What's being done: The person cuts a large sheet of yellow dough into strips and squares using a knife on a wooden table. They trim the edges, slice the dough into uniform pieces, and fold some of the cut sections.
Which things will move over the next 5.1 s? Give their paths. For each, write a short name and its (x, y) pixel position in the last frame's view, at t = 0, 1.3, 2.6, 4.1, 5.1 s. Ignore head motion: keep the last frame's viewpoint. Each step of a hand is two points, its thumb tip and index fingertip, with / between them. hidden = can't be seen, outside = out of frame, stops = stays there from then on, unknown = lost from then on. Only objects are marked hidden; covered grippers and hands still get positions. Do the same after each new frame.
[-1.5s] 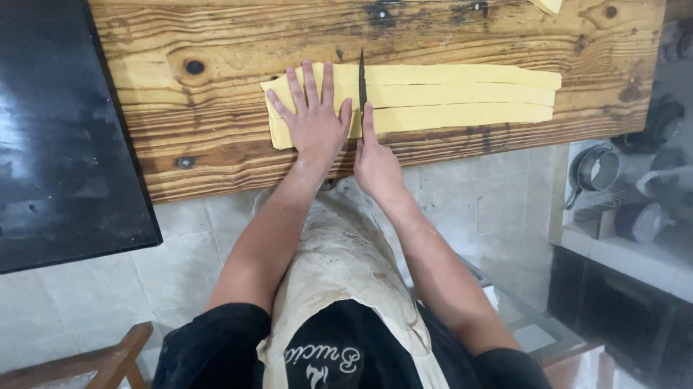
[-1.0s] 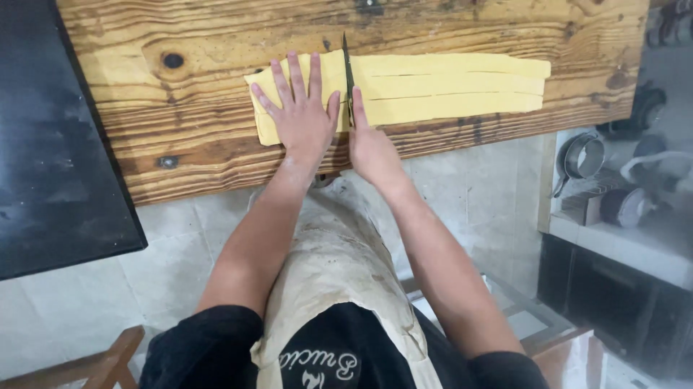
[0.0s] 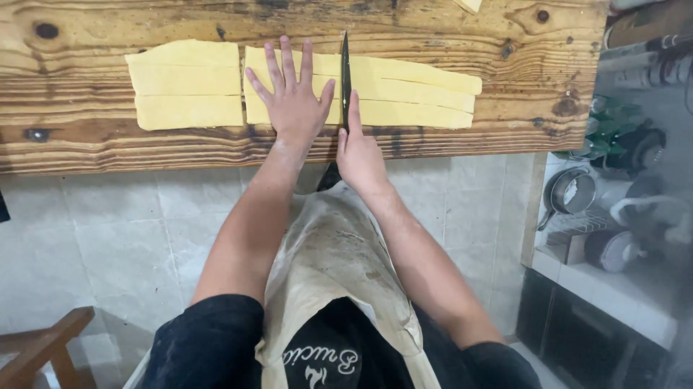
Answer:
black kitchen knife: (345, 84) (373, 68) (430, 83) (528, 107) (527, 87)
long plain yellow dough strip: (469, 4) (469, 4) (469, 4) (469, 4) outside
left hand: (334, 78)/(308, 40) (322, 74)/(305, 38) (418, 80)/(402, 45) (376, 126)/(376, 107) outside
right hand: (342, 131)/(357, 92) (365, 112)/(386, 63) (420, 129)/(441, 92) (522, 120)/(548, 91) outside

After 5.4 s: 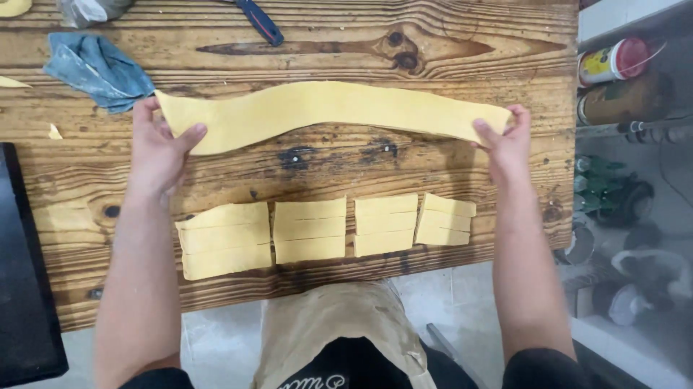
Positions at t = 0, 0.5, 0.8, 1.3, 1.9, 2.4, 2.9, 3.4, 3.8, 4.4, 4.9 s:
long plain yellow dough strip: (330, 104) (304, 147) (257, 150) (261, 152) (266, 147) (224, 172) (209, 161) (261, 153) (270, 149) (272, 152) (300, 132)
left hand: (205, 124)/(167, 99) (194, 150)/(197, 148) (211, 146)/(218, 146) (193, 155)/(184, 140) (246, 190)/(226, 161) (237, 210)/(226, 171) (228, 212)/(219, 172) (241, 188)/(232, 150) (254, 178)/(240, 138) (216, 153)/(188, 140) (241, 144)/(230, 112)
right hand: (477, 121)/(508, 108) (399, 140)/(422, 121) (251, 162)/(252, 131) (330, 154)/(328, 132) (195, 144)/(188, 129) (165, 158)/(189, 150) (144, 131)/(173, 124) (250, 174)/(240, 143) (249, 181)/(242, 143) (311, 156)/(331, 136) (453, 165)/(466, 148)

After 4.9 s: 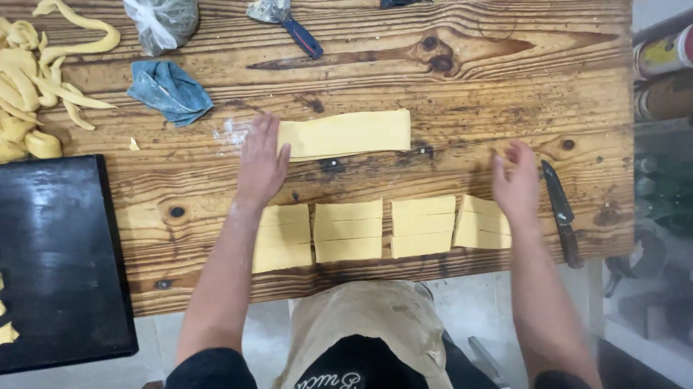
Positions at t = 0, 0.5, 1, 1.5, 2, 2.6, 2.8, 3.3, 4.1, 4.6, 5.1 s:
black kitchen knife: (561, 212) (562, 210) (317, 150) (315, 145) (311, 129) (365, 134) (361, 133) (356, 132) (355, 132) (368, 122) (358, 128)
left hand: (288, 146)/(278, 117) (282, 168)/(265, 139) (280, 182)/(286, 158) (296, 156)/(285, 119) (294, 141)/(290, 119) (328, 159)/(321, 114) (327, 160)/(321, 116) (325, 158)/(317, 115) (339, 135)/(336, 113) (342, 130)/(339, 103) (343, 143)/(347, 126)
right hand: (495, 161)/(509, 143) (566, 241)/(576, 234) (310, 195)/(323, 186) (311, 187)/(325, 174) (307, 171)/(318, 157) (356, 174)/(364, 171) (354, 172)/(361, 171) (351, 171)/(359, 171) (354, 168)/(361, 166) (365, 166)/(373, 165) (360, 167)/(368, 161)

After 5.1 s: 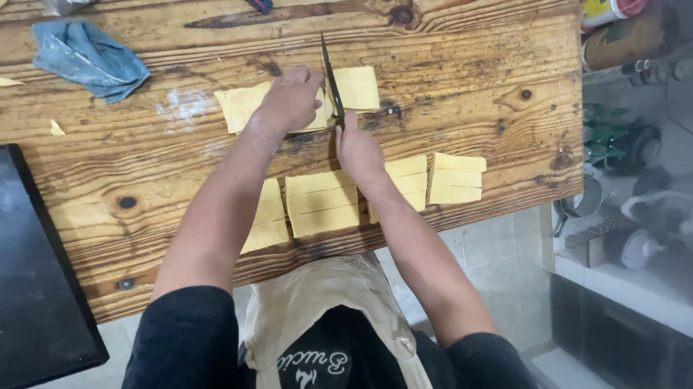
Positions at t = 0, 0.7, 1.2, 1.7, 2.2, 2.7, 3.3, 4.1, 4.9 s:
black kitchen knife: (332, 86) (362, 170) (469, 154) (467, 121) (385, 91) (384, 71) (556, 88) (551, 109) (551, 109)
long plain yellow dough strip: (303, 103) (299, 100) (289, 107) stops
small yellow dough square: hidden hidden hidden hidden hidden (365, 101) (480, 125) (491, 103) (483, 100)
left hand: (318, 104)/(319, 85) (324, 91)/(319, 60) (359, 95)/(369, 64) (371, 95)/(366, 72) (362, 102)/(348, 71) (366, 106)/(364, 76) (488, 118)/(502, 98) (521, 123)/(505, 88) (486, 143)/(482, 109)
right hand: (340, 129)/(346, 121) (373, 198)/(384, 202) (474, 187)/(475, 191) (474, 160)/(473, 164) (390, 130)/(394, 128) (392, 109)/(400, 104) (544, 124)/(554, 110) (546, 139)/(554, 114) (493, 136)/(487, 109)

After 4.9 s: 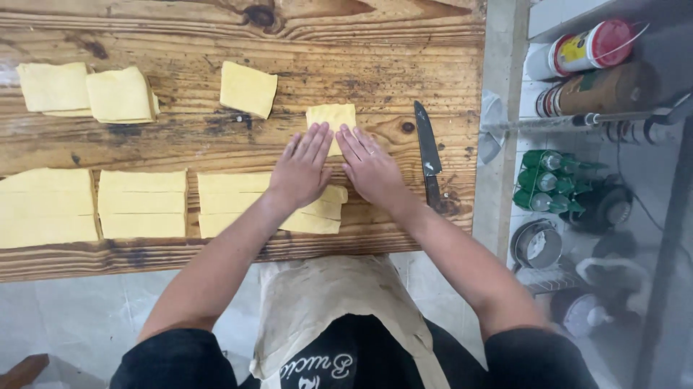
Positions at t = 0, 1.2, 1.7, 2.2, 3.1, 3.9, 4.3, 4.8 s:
black kitchen knife: (429, 155) (429, 155) (429, 155) (429, 155) (427, 149) (351, 114) (344, 116) (367, 147)
small yellow dough square: (331, 125) (339, 110) (341, 110) (340, 119) (349, 109) (325, 91) (328, 91) (316, 93)
left hand: (330, 173)/(330, 135) (328, 161)/(334, 133) (340, 124)/(343, 98) (338, 115)/(344, 102) (351, 103)/(351, 88) (318, 84)/(319, 56) (330, 87)/(320, 63) (307, 97)/(304, 73)
right hand: (342, 168)/(335, 136) (350, 154)/(341, 132) (345, 117)/(342, 97) (344, 119)/(350, 103) (424, 181)/(439, 161) (362, 146)/(359, 113) (358, 149)/(352, 115) (376, 179)/(377, 147)

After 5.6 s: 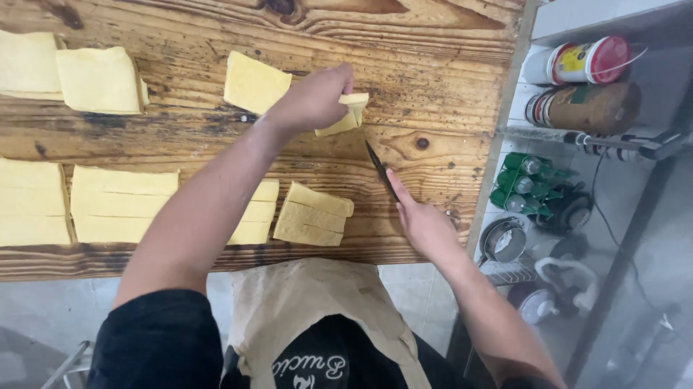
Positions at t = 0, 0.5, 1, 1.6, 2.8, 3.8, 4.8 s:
black kitchen knife: (381, 172) (381, 136) (378, 150) (382, 131) (444, 129) stops
small yellow dough square: (343, 113) (346, 106) (350, 112) (345, 101) (371, 122) (359, 121) (365, 125)
left hand: (337, 107)/(345, 99) (340, 96)/(337, 73) (321, 90)/(354, 61) (336, 93)/(333, 64) (358, 117)/(349, 104) (342, 130)/(346, 123) (353, 125)/(354, 114)
right hand: (398, 207)/(391, 170) (392, 173)/(393, 139) (397, 186)/(391, 151) (396, 165)/(394, 133) (407, 153)/(434, 125) (359, 135)/(365, 132) (376, 145)/(365, 139)

